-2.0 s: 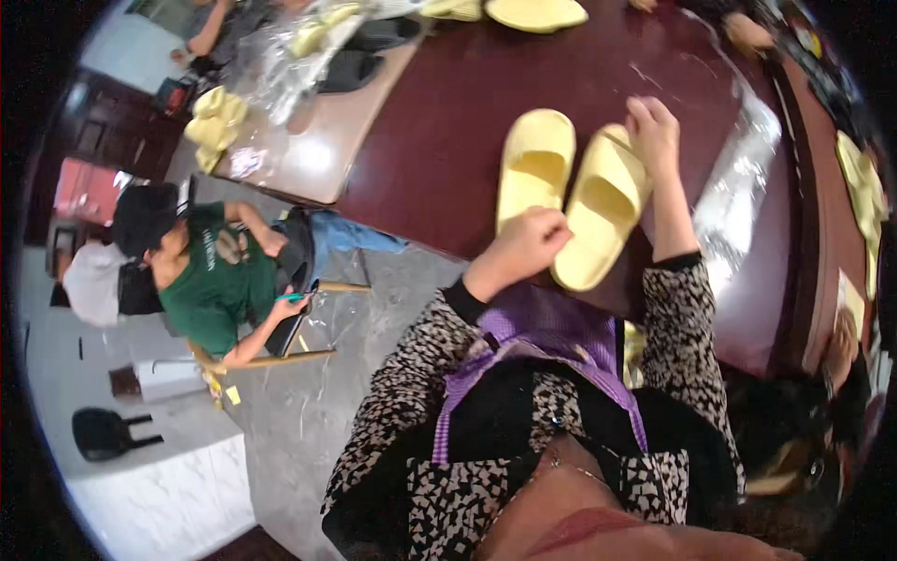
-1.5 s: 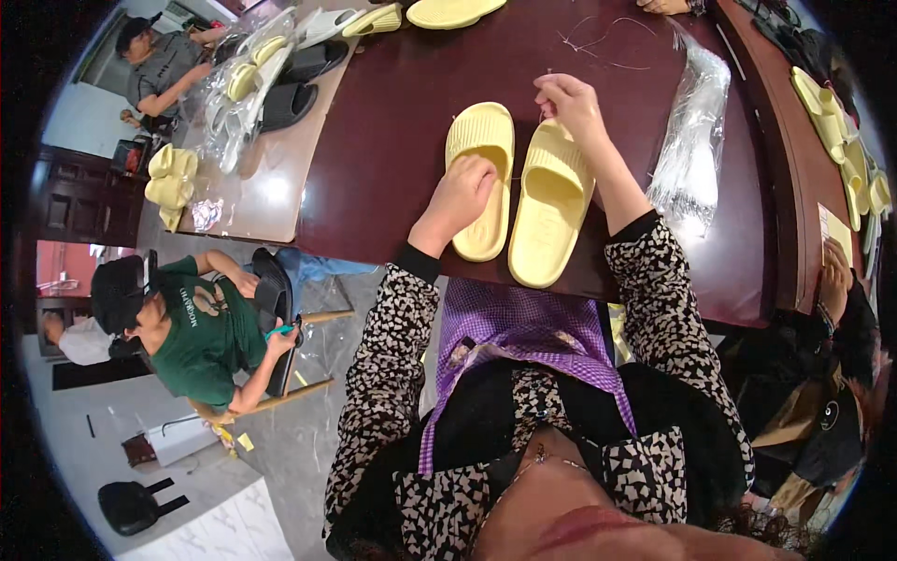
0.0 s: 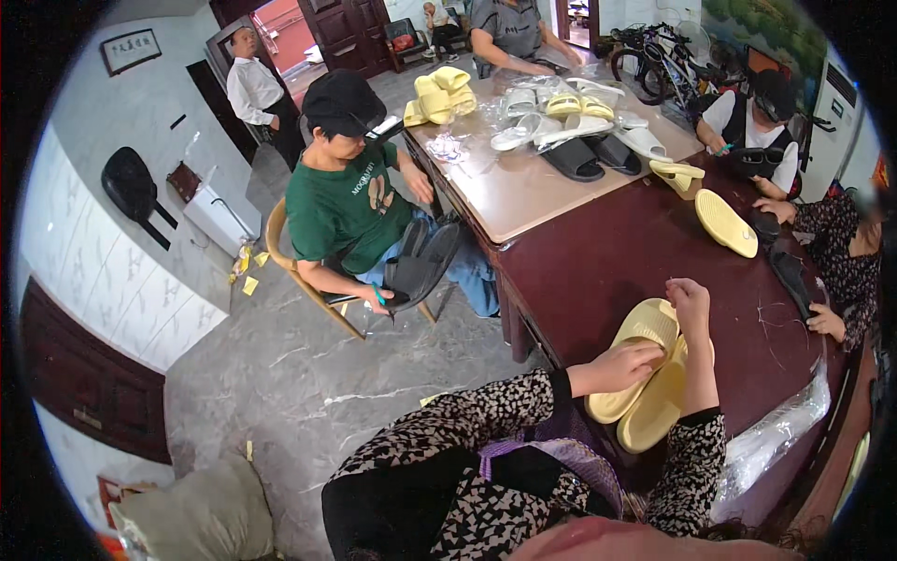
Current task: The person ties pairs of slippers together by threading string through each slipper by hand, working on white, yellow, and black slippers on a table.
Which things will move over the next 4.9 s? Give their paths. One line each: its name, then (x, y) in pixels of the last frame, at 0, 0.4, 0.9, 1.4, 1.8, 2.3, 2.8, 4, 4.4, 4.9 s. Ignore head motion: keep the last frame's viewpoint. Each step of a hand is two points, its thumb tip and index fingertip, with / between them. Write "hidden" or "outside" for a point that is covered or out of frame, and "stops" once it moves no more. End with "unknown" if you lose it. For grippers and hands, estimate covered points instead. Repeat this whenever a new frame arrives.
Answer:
yellow slipper: (632, 356) (620, 380) stops
left hand: (650, 368)/(660, 354) (659, 302)/(664, 290) (666, 312)/(666, 313) (676, 306)/(674, 311) (673, 305)/(673, 313) (671, 312)/(671, 318) (663, 306)/(666, 308) stops
right hand: (675, 282)/(671, 282) (669, 299)/(664, 295) (681, 308)/(677, 302) (683, 308)/(680, 301) (680, 311)/(678, 308) (679, 321)/(676, 316) (675, 315)/(673, 312) stops

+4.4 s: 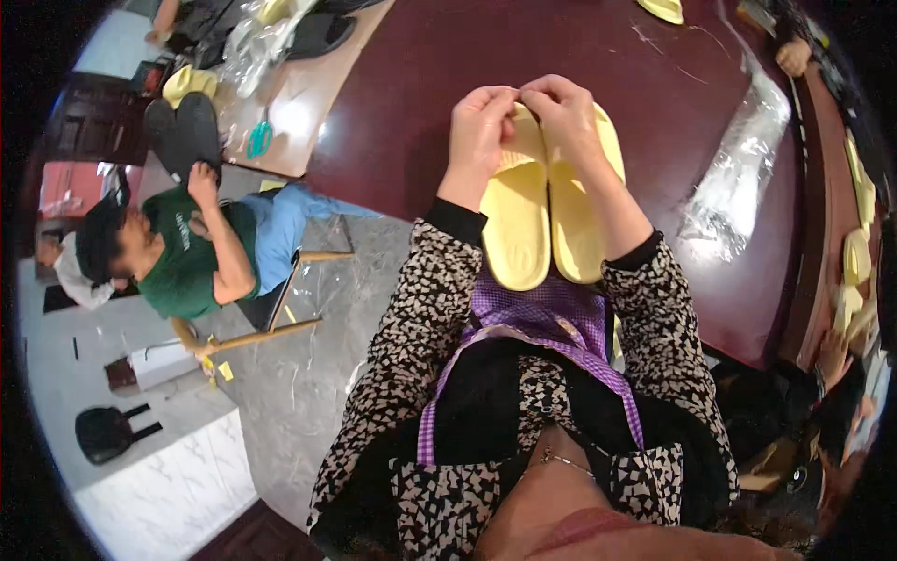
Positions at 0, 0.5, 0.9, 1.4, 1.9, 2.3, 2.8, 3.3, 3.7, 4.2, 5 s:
yellow slipper: (514, 199) (514, 199) (514, 199) (514, 199) (514, 199) (514, 199) (514, 199) (514, 199) (512, 185) (744, 180) hidden
yellow slipper: (583, 199) (583, 199) (583, 199) (583, 199) (583, 199) (583, 199) (583, 199) (583, 181) (575, 168) (784, 165) hidden
thin white string: (519, 93) (514, 96) (514, 98) (514, 93) (526, 107) (526, 96) (525, 96) (519, 98) (515, 96) (763, 59) hidden
left hand: (507, 95)/(513, 97) (506, 98)/(507, 97) (507, 100)/(506, 99) (506, 96)/(506, 93) (519, 103)/(521, 103) (518, 96)/(519, 97) (521, 97)/(521, 97) (485, 91)/(483, 84) (451, 122)/(451, 116) (453, 137)/(454, 129) (508, 154)/(508, 146)
right hand: (528, 96)/(524, 95) (525, 97)/(523, 95) (526, 99)/(523, 99) (528, 95)/(524, 93) (537, 100)/(534, 100) (535, 92)/(532, 93) (541, 91)/(539, 86) (573, 177)/(579, 167) (547, 165)/(560, 171) (761, 142)/(769, 125) (712, 202)/(715, 193)

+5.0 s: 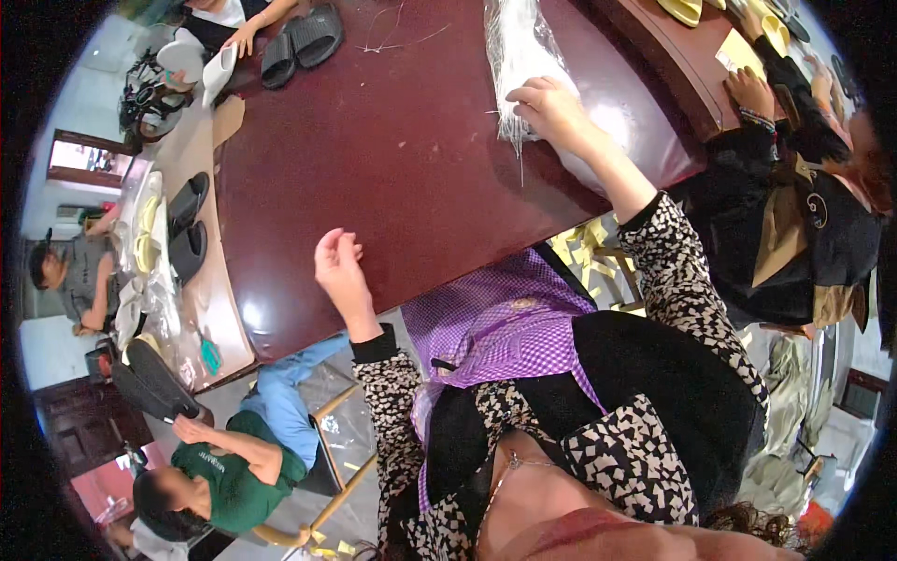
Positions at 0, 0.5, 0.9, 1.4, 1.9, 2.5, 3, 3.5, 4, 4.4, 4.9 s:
thin white string: hidden (485, 160) (471, 172) (377, 229) (284, 323) (341, 300) (318, 261) (322, 264) (323, 274) (370, 288) (368, 295)
left hand: (345, 236)/(342, 229) (466, 178)/(461, 171) (462, 176)/(461, 174) (333, 245)/(332, 242) (260, 373)/(257, 369) (307, 325)/(302, 319) (338, 296)/(326, 280) (367, 282)/(367, 269) (367, 291)/(369, 281) (366, 304)/(366, 304) (364, 305)/(359, 307)
right hand: (519, 107)/(515, 97) (505, 149)/(506, 147) (481, 167)/(481, 164) (514, 115)/(504, 105) (496, 110)/(487, 102) (360, 281)/(342, 276) (357, 279)/(356, 281) (350, 276)/(348, 280) (350, 273)/(347, 282) (356, 252)/(354, 261) (370, 257)/(370, 266)

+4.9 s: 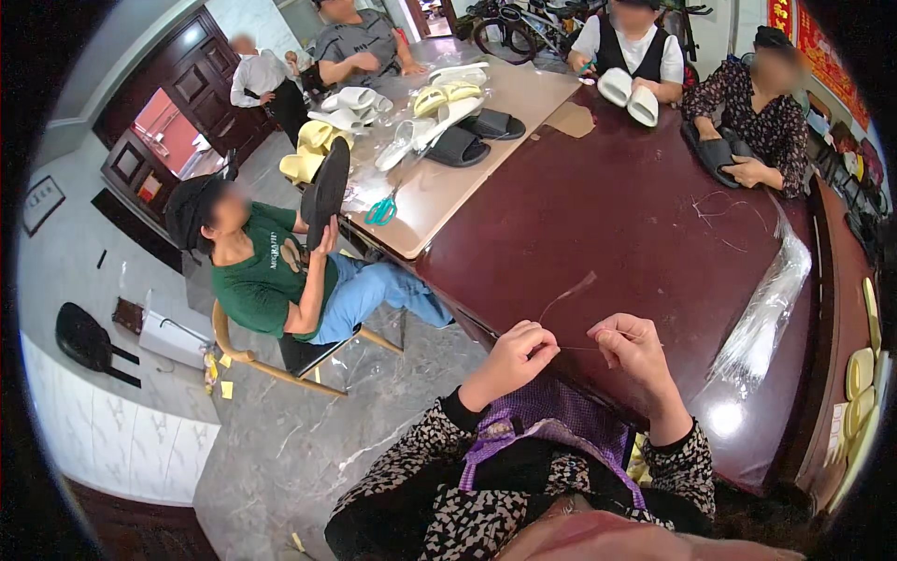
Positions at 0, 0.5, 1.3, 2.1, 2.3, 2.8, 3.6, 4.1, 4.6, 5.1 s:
thin white string: (568, 348) (571, 349) (693, 329) (734, 245) (711, 264) (718, 307) (728, 320) (715, 344) (673, 341) (653, 360)
black slipper: hidden hidden hidden (511, 231) (511, 231) (523, 252) (588, 332) (592, 311) stops
black slipper: hidden hidden hidden (537, 293) (537, 293) (553, 317) (640, 374) (657, 353) stops
left hand: (555, 348)/(551, 345) (556, 352)/(552, 350) (523, 337)/(527, 325) (479, 308)/(472, 287) (500, 297)/(491, 274) (538, 280)/(526, 265) (624, 347)/(612, 334) (664, 392)/(672, 373) (633, 380)/(635, 373) (644, 313)/(642, 315)
right hand: (601, 334)/(592, 338) (599, 336)/(594, 339) (665, 331)/(657, 332) (727, 245)/(724, 237) (695, 253)/(691, 248) (702, 305)/(694, 304) (710, 321)/(696, 319) (695, 341)/(682, 341) (668, 349)/(655, 352) (664, 294)/(658, 300)

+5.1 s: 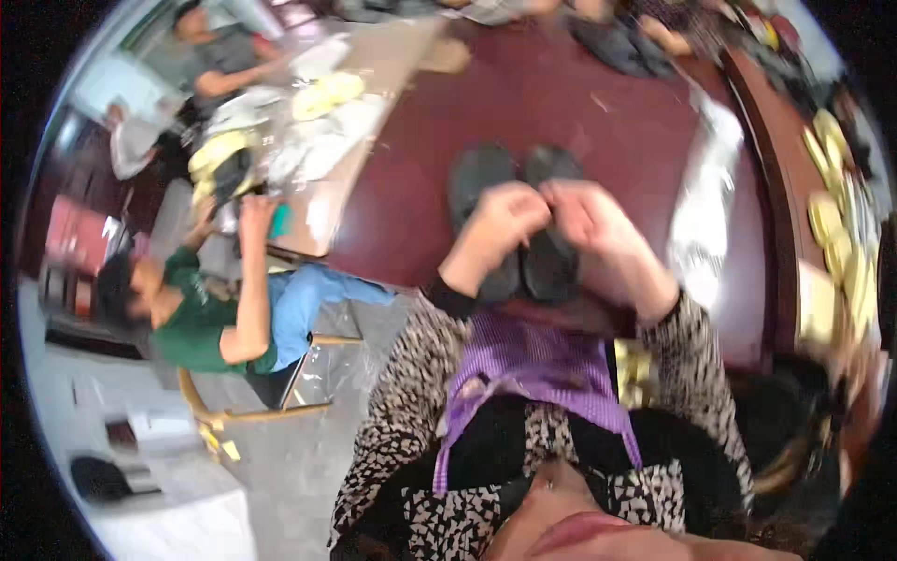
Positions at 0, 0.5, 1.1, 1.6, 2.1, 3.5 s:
thin white string: (567, 243) (555, 264) (578, 305) (565, 289) (558, 279) hidden
black slipper: (552, 222) (552, 222) (552, 222) (552, 222) (552, 222) (566, 210)
left hand: (542, 203)/(542, 206) (537, 281)/(532, 280) (552, 327)/(548, 323) (544, 307)/(538, 304) (548, 284)/(546, 282) (547, 201)/(544, 203)
right hand: (557, 181)/(553, 188) (564, 241)/(562, 251) (582, 274)/(584, 286) (570, 259)/(574, 267) (562, 233)/(568, 240) (535, 140)/(546, 143)

